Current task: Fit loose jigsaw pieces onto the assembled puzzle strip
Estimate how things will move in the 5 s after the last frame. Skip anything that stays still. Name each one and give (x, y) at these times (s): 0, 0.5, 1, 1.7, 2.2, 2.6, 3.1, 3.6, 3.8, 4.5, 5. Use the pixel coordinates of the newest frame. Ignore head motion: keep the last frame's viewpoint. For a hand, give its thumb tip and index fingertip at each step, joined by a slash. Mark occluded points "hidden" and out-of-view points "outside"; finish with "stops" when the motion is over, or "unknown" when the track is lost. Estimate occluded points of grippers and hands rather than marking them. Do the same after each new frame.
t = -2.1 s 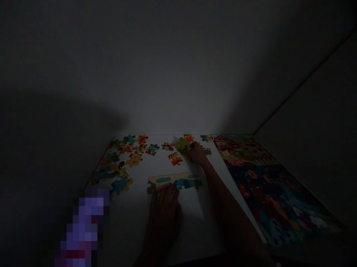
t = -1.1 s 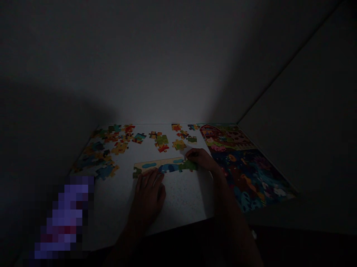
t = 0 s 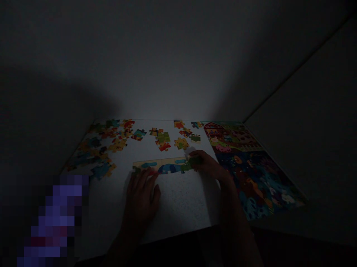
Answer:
green jigsaw corner piece: (195, 138) (195, 138) (195, 138) (195, 138) (194, 140) (197, 141) (182, 150) (147, 177) (142, 181) (129, 172) (129, 171)
left hand: (156, 186)/(158, 174) (157, 186)/(159, 173) (156, 184)/(158, 174) (139, 189)/(137, 175) (139, 189)/(135, 175) (138, 189)/(135, 176) (140, 189)/(140, 174) (145, 186)/(145, 172) (137, 189)/(141, 175) (124, 183)/(133, 171) (131, 181)/(136, 169)
right hand: (193, 167)/(190, 156) (192, 167)/(188, 158) (201, 153)/(197, 150) (193, 142)/(197, 136) (192, 143)/(195, 137) (194, 143)/(200, 139) (183, 146)/(191, 150) (145, 184)/(157, 176) (144, 186)/(153, 180) (169, 162)/(168, 160) (170, 162)/(169, 159)

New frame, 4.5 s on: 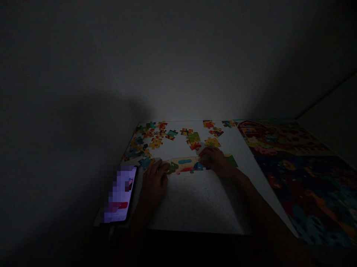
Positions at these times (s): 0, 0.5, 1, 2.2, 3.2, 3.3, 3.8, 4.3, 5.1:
green jigsaw corner piece: (231, 160) (231, 160) (231, 160) (231, 160) (231, 160) (231, 160) (230, 160) (226, 162) (235, 169)
left hand: (162, 174)/(168, 165) (167, 173)/(170, 164) (168, 171)/(170, 164) (171, 172)/(171, 165) (180, 179)/(183, 172) (180, 179)/(184, 173) (172, 174)/(174, 166) (183, 186)/(189, 180) (174, 175)/(175, 164)
right hand: (200, 160)/(199, 158) (201, 160)/(200, 157) (201, 162)/(200, 158) (191, 170)/(189, 159) (190, 169)/(189, 158) (191, 168)/(189, 158) (240, 169)/(236, 163) (234, 173)/(232, 165) (236, 172)/(230, 167)

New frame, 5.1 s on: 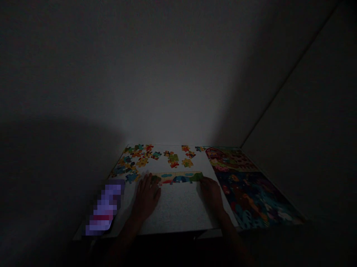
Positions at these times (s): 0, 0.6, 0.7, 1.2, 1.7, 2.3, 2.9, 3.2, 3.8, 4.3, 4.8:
green and orange jigsaw piece: (173, 158) (173, 158) (173, 158) (173, 158) (173, 158) (173, 158) (175, 159) (175, 156) (175, 159) (178, 162) (177, 164)
right hand: (203, 184)/(199, 181) (200, 170)/(200, 172) (200, 171)/(200, 172) (200, 171)/(201, 170) (185, 164)/(190, 162) (187, 165)/(188, 160) (172, 160)/(173, 158) (176, 158)/(175, 158) (173, 161)/(173, 160) (182, 154)/(180, 161) (179, 157)/(178, 160)

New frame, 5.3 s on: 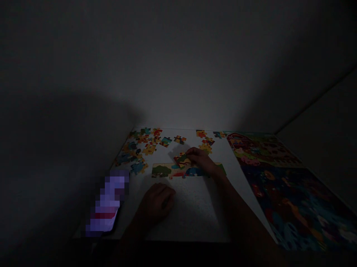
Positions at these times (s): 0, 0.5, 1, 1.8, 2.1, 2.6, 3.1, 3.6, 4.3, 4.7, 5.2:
green and orange jigsaw piece: (182, 159) (177, 169) (170, 177) (170, 175) (172, 178) (221, 187) (221, 179) (221, 180) (223, 177) stops
red and yellow striped jigsaw piece: (193, 153) (193, 153) (193, 153) (193, 153) (193, 153) (193, 153) (193, 153) (193, 153) (193, 153) (193, 153) (185, 145)
left hand: (169, 194)/(175, 195) (168, 190)/(173, 187) (169, 185)/(165, 170) (171, 187)/(170, 174) (171, 187)/(168, 171) (172, 189)/(176, 178) (172, 187)/(174, 176) stops
right hand: (186, 156)/(186, 155) (181, 165)/(180, 162) (176, 175)/(169, 167) (174, 180)/(165, 165) (178, 183)/(174, 174) (222, 185)/(224, 182) (224, 186)/(223, 179) (222, 190)/(220, 180) (243, 191)/(237, 185) (218, 171)/(214, 166) (186, 153)/(188, 145)

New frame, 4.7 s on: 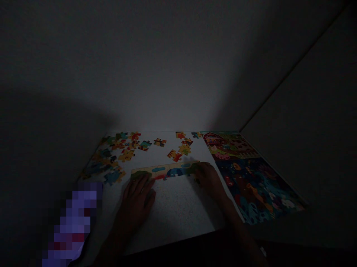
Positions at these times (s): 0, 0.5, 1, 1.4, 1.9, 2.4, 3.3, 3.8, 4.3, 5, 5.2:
yellow and brown jigsaw piece: (160, 142) (160, 142) (160, 142) (160, 142) (160, 142) (160, 142) (160, 142) (160, 142) (174, 159) (202, 192) (202, 190)
red and yellow striped jigsaw piece: (175, 156) (165, 149) stops
right hand: (197, 169)/(193, 166) (166, 156)/(168, 147) (181, 152)/(178, 150) (164, 153)/(170, 146) (171, 148)/(171, 145) (190, 146)/(190, 143) (183, 149)/(186, 145) (166, 144)/(168, 141) unknown

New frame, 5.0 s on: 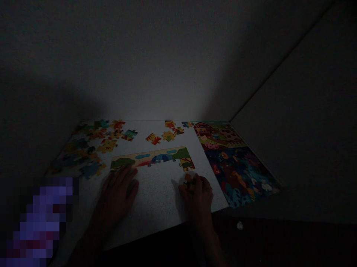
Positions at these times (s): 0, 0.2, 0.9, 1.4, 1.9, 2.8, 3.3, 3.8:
yellow and brown jigsaw piece: (190, 182) (190, 180) (191, 184) (188, 187) (190, 189) (197, 183) (173, 186) (118, 179)
left hand: (135, 183)/(136, 172) (135, 183)/(136, 172) (135, 183)/(136, 172) (136, 184)/(137, 173) (136, 183)/(137, 172) (136, 183)/(136, 172) (141, 191)/(141, 176) (113, 200)/(116, 186)
right hand: (184, 184)/(195, 174) (186, 187)/(193, 174) (190, 191)/(196, 180) (190, 195)/(194, 180) (190, 196)/(198, 187) (202, 185)/(206, 182) (176, 190)/(182, 191) (121, 185)/(118, 177)

